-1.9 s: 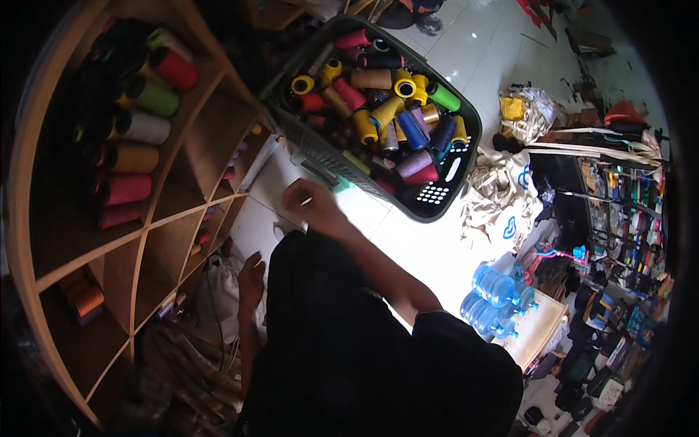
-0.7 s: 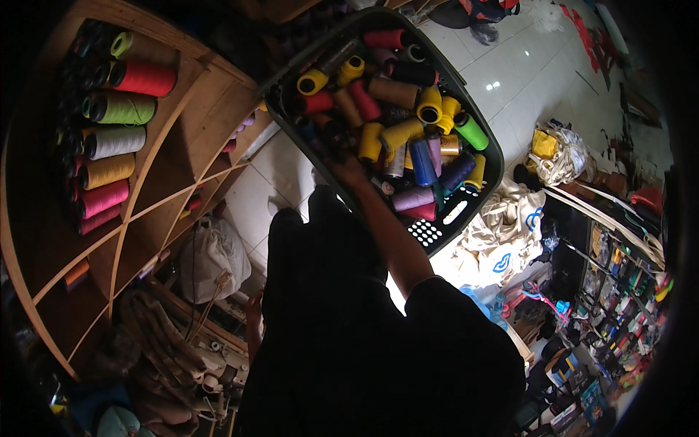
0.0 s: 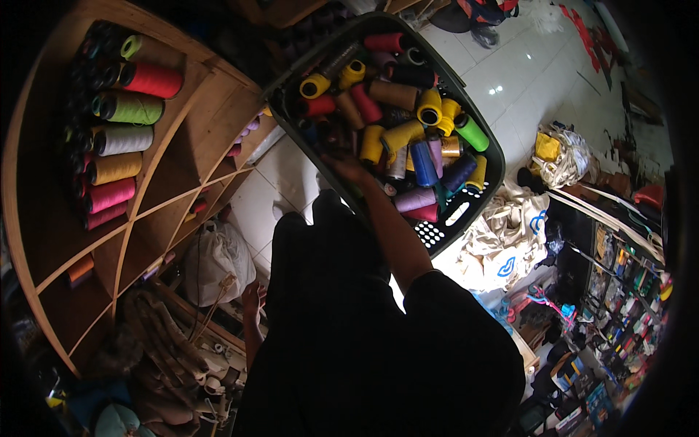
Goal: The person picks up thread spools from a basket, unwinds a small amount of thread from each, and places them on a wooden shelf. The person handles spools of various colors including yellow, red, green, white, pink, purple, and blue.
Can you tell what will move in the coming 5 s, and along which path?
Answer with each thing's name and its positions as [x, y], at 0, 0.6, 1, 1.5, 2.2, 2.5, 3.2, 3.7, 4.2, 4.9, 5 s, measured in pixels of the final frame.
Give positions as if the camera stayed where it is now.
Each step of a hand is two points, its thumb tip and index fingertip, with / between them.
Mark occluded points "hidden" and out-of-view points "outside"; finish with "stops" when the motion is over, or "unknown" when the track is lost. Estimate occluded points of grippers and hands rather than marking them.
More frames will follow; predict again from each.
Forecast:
tan thread spool: [334, 135] [350, 137] [318, 164] [260, 169] [233, 183] [235, 182] [244, 178] [239, 180] [251, 177] [189, 173] [173, 180]
left hand: [258, 281]/[258, 279] [245, 244]/[244, 239] [300, 195]/[286, 158] [265, 215]/[212, 196] [250, 223]/[206, 213] [247, 224]/[201, 217] [228, 234]/[216, 211] [244, 233]/[217, 223] [250, 231]/[224, 221] [165, 221]/[188, 191] [150, 230]/[172, 195]
right hand: [322, 159]/[325, 154] [370, 141]/[378, 138] [363, 159]/[379, 134] [280, 219]/[277, 193] [254, 217]/[238, 200] [262, 207]/[265, 202] [270, 213]/[251, 201] [268, 211]/[256, 200] [279, 207]/[278, 202] [328, 210]/[331, 205] [335, 203]/[339, 187]

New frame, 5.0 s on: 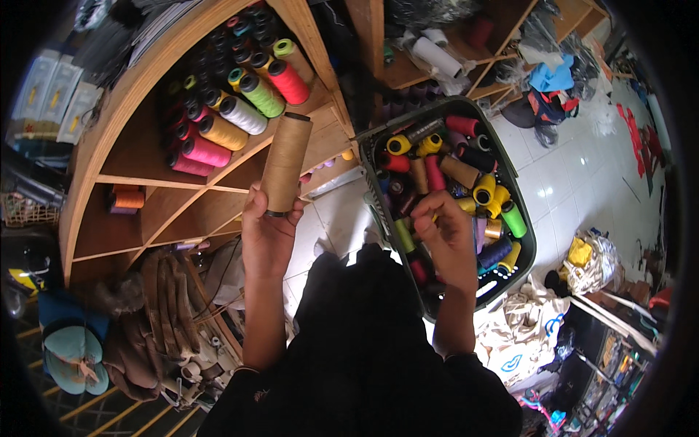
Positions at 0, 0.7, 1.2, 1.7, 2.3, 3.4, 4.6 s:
tan thread spool: [285, 164] [256, 172] [348, 252] [270, 174] [256, 176] [297, 166] [319, 181]
left hand: [250, 191]/[275, 176] [221, 201]/[261, 184] [296, 230]/[334, 247] [230, 190]/[267, 191] [221, 190]/[258, 198] [275, 192]/[266, 178] [311, 220]/[287, 211]
right hand: [409, 226]/[413, 216] [324, 182]/[324, 185] [298, 146]/[297, 148] [446, 225]/[435, 226] [441, 155]/[429, 163] [330, 204]/[337, 201] [329, 177]/[322, 161]

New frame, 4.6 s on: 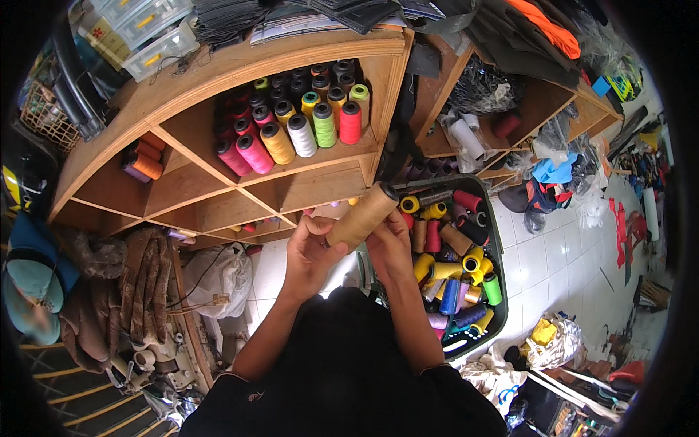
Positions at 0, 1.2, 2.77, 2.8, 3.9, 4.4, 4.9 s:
tan thread spool: [363, 216] [334, 226] [185, 156] [186, 153] hidden hidden hidden
left hand: [347, 247]/[329, 233] [337, 250]/[316, 231] [187, 178]/[179, 157] [187, 173]/[180, 153] [176, 139]/[176, 130] [177, 138]/[174, 129] [177, 214]/[193, 195]
right hand: [370, 216]/[368, 201] [325, 246]/[339, 214] [178, 182]/[202, 149] [178, 178]/[204, 146] [172, 132]/[189, 118] [163, 135]/[179, 122] [165, 238]/[171, 205]

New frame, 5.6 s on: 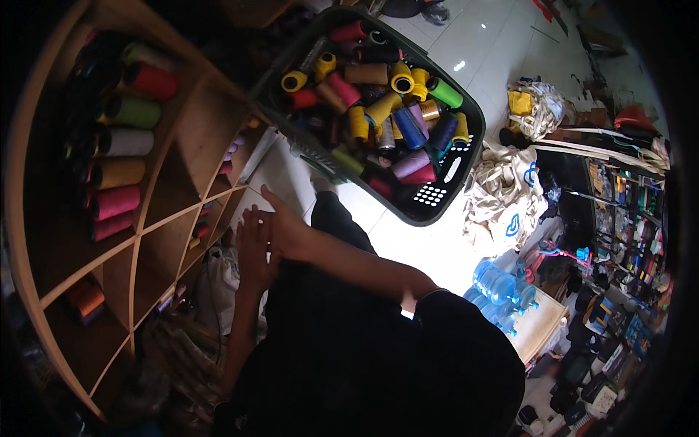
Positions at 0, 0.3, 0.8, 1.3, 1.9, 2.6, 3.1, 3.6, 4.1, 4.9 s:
dark red thread spool: hidden hidden hidden hidden hidden hidden hidden [347, 139] [324, 132] [211, 193]
olive green thread spool: [347, 161] [345, 161] [342, 161] [340, 132] [337, 93] [330, 88] stops
left hand: [283, 246]/[264, 214] [259, 298]/[250, 291] [289, 321]/[291, 321] [284, 313]/[286, 313] [282, 310]/[286, 311] [289, 307]/[290, 306] [291, 284]/[293, 285] [277, 280]/[281, 279] [304, 183]/[280, 148] [222, 217]/[198, 202]
right hand: [262, 187]/[237, 214] [340, 164]/[335, 155] [345, 170]/[336, 158] [359, 168]/[351, 160] [347, 79]/[361, 73] [328, 162]/[328, 159] [340, 159]/[341, 157] [344, 148]/[341, 138] [353, 123]/[356, 103] [255, 159]/[256, 147]

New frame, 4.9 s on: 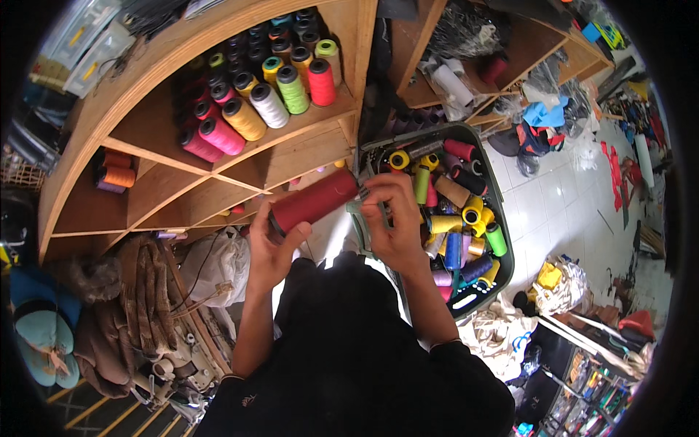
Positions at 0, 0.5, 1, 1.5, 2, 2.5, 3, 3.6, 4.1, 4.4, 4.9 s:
dark red thread spool: [315, 202] [345, 215] [343, 205] [354, 213] [326, 192] [342, 199] [339, 197] [284, 181] [282, 175] [355, 209] [314, 194]
left hand: [308, 224]/[295, 198] [339, 229]/[326, 201] [334, 215]/[324, 196] [351, 228]/[339, 204] [318, 215]/[306, 197] [341, 229]/[316, 208] [344, 226]/[316, 208] [281, 204]/[271, 202] [291, 202]/[262, 195] [341, 234]/[327, 219] [319, 220]/[280, 213]
right hand: [363, 206]/[370, 200] [385, 225]/[382, 204] [420, 210]/[421, 214] [388, 216]/[388, 210] [435, 204]/[445, 195] [336, 218]/[342, 188] [354, 210]/[351, 211] [453, 214]/[442, 214] [424, 217]/[442, 188] [343, 230]/[351, 187] [344, 230]/[347, 237]

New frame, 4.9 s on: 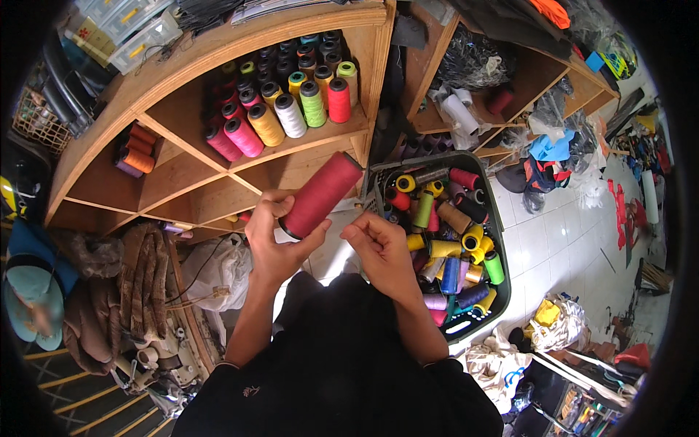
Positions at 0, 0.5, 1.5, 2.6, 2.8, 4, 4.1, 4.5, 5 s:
dark red thread spool: [321, 196] [306, 189] [301, 190] [274, 185] [277, 213] [273, 159] [271, 163] [320, 196] [311, 187]
left hand: [323, 221]/[288, 208] [309, 215]/[276, 194] [305, 221]/[281, 176] [274, 215]/[246, 165] [261, 244]/[250, 188] [230, 165]/[257, 169] [225, 170]/[253, 177] [314, 209]/[286, 204] [265, 200]/[264, 192]
right hand: [345, 231]/[347, 239] [421, 242]/[410, 247] [474, 256]/[487, 252] [503, 244]/[498, 250] [516, 213]/[509, 221] [308, 204]/[306, 212] [310, 208]/[308, 219] [323, 148]/[337, 155] [319, 207]/[320, 215]

